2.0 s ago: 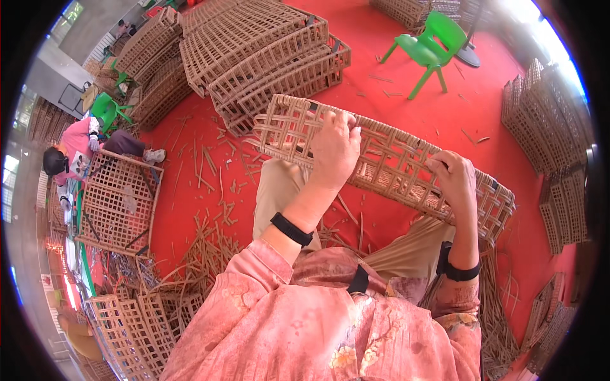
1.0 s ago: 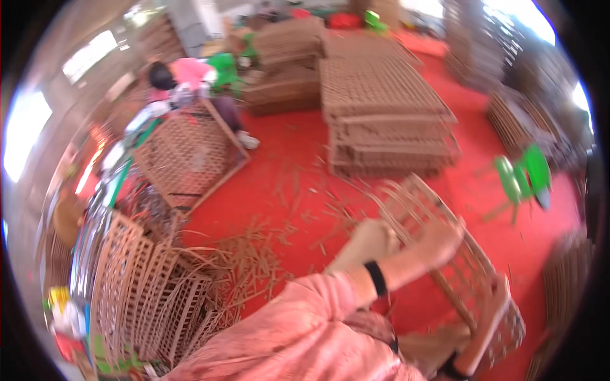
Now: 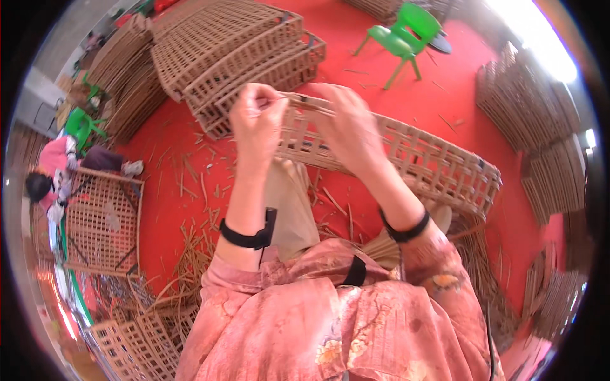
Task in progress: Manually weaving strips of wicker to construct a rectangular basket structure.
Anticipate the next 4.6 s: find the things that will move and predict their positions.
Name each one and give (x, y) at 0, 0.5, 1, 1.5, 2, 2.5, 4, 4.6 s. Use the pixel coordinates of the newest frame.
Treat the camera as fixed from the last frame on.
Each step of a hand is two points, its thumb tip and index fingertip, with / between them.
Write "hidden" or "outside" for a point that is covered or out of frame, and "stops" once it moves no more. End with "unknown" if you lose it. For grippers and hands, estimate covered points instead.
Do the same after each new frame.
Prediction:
rectangular wicker basket: (386, 154) (381, 149) (378, 148) (364, 148) (362, 148) (359, 145) (356, 145) (345, 146)
long wicker strip: (291, 99) (259, 98) (250, 146) (333, 137) (330, 128) (306, 120) (275, 101) (228, 95)
left hand: (278, 100)/(271, 98) (236, 95)/(229, 98) (176, 126)/(168, 122) (309, 119)/(308, 115) (297, 118)/(295, 109) (275, 110)/(270, 106) (264, 105)/(256, 100) (192, 90)/(186, 90)
right hand: (311, 114)/(315, 95) (266, 106)/(270, 105) (307, 180)/(305, 172) (353, 150)/(355, 152) (358, 138)/(360, 140) (331, 126)/(335, 129) (317, 118)/(322, 121) (321, 132)/(311, 115)

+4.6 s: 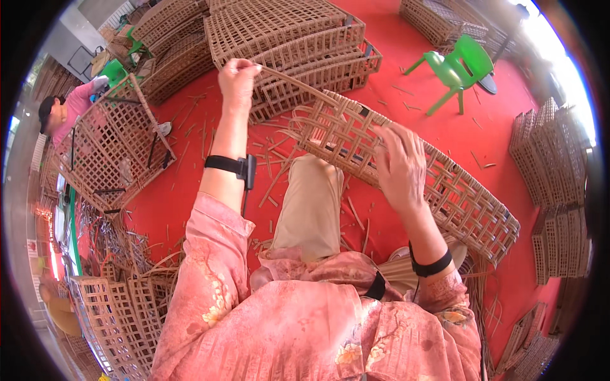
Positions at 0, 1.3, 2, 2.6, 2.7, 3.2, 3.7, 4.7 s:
rectangular wicker basket: (405, 170) (426, 180) (418, 170) (402, 161) (406, 164) (394, 161) (388, 169) (413, 222)
left hand: (258, 66)/(252, 64) (315, 99)/(303, 100) (356, 139)/(335, 148) (326, 131)/(323, 134) (349, 132)/(340, 135) (342, 137)/(336, 150) (339, 142)/(338, 149) (335, 153)/(329, 156)
right hand: (384, 148)/(380, 129) (350, 185)/(351, 168) (418, 170)/(425, 153) (427, 172)/(430, 152) (430, 173)/(430, 153) (404, 124)/(404, 105) (341, 129)/(342, 131) (476, 249)/(480, 234)

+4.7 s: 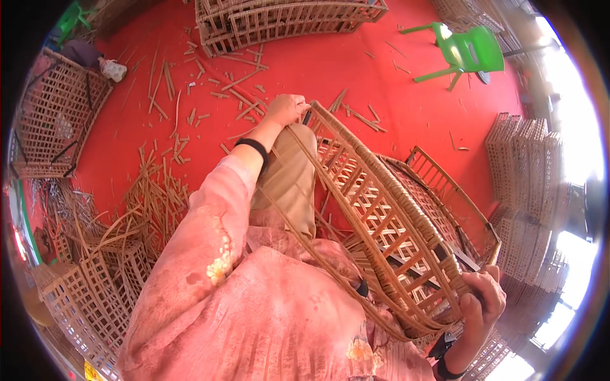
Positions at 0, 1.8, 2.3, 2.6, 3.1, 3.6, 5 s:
rectangular wicker basket: (396, 224) (422, 180) (411, 159) (409, 154) (405, 151) (411, 160) (415, 167)
left hand: (309, 107)/(300, 107) (325, 63)/(313, 52) (332, 66)/(326, 46) (327, 77)/(324, 48) (326, 63)/(326, 49) (355, 72)/(360, 56) (402, 120)/(416, 110)
right hand: (463, 299)/(468, 278) (439, 230)/(448, 223) (422, 135)/(438, 113) (361, 98)/(371, 70) (363, 86)/(367, 79) (389, 118)/(402, 94) (408, 133)/(418, 123)

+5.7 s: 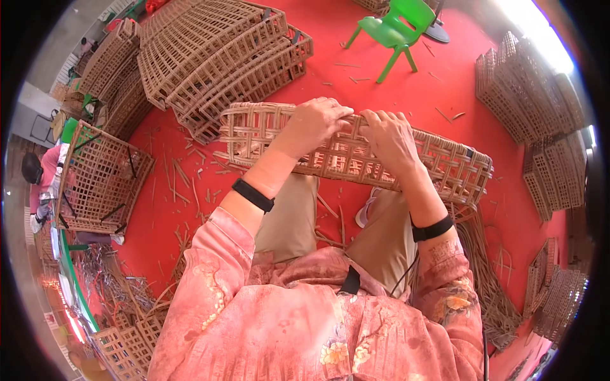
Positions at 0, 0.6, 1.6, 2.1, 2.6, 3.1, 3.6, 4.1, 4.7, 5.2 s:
rectangular wicker basket: (357, 150) (343, 147) (333, 142) (342, 144) (341, 142) (337, 145) (336, 143) (322, 140) (318, 139) (334, 151)
left hand: (345, 126)/(349, 111) (313, 114)/(316, 105) (352, 118)/(357, 102) (371, 120)/(377, 107) (391, 127)/(402, 113) (386, 125)/(400, 115) (397, 127)/(404, 117) (433, 144)/(435, 138) (418, 134)/(424, 132) (408, 141)/(408, 135)
right hand: (364, 129)/(366, 113) (375, 132)/(378, 117) (396, 133)/(398, 112) (388, 124)/(388, 110) (422, 139)/(424, 120) (420, 137)/(419, 121) (441, 141)/(445, 122) (456, 151)/(454, 139) (442, 140)/(439, 129) (437, 161)/(447, 146)

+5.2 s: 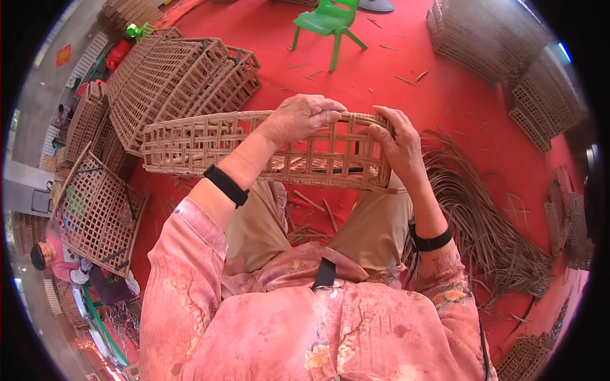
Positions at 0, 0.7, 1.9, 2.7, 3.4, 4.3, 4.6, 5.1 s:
rectangular wicker basket: (272, 150) (272, 147) (293, 149) (263, 145) (251, 135) (306, 148) (364, 149) (360, 136)
left hand: (338, 116)/(342, 111) (341, 117)/(343, 106) (379, 138)/(382, 123) (376, 190)/(373, 180) (408, 136)/(401, 120) (376, 110)/(382, 100) (276, 126)/(276, 116) (270, 123)/(269, 104)
right hand: (376, 124)/(384, 106) (393, 128)/(387, 118) (411, 177)/(412, 173) (403, 181)/(400, 184) (378, 170)/(361, 173) (448, 152)/(429, 139) (355, 169)/(349, 164) (368, 163)/(361, 155)

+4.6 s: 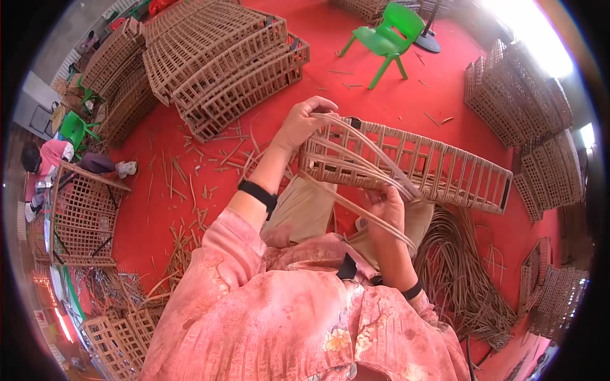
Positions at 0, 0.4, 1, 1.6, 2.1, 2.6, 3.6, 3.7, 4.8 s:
rectangular wicker basket: (405, 164) (404, 152) (407, 165) (415, 155) (408, 150) (417, 153) (421, 173) (419, 172) (398, 160)
long wicker strip: hidden hidden hidden hidden (258, 117) (190, 209) hidden hidden hidden
left hand: (338, 118)/(338, 110) (333, 114)/(333, 96) (335, 140)/(318, 122) (338, 160)/(331, 135) (193, 77)/(203, 74) (206, 209)/(215, 211) (338, 201)/(318, 175) (339, 200)/(318, 173) (315, 175)/(301, 150)
right hand: (389, 179)/(384, 174) (400, 177)/(395, 169) (410, 181)/(397, 171) (415, 186)/(412, 179) (421, 181)/(416, 174) (436, 183)/(425, 179) (493, 187)/(515, 181) (487, 180)/(501, 172) (485, 186)/(493, 180)

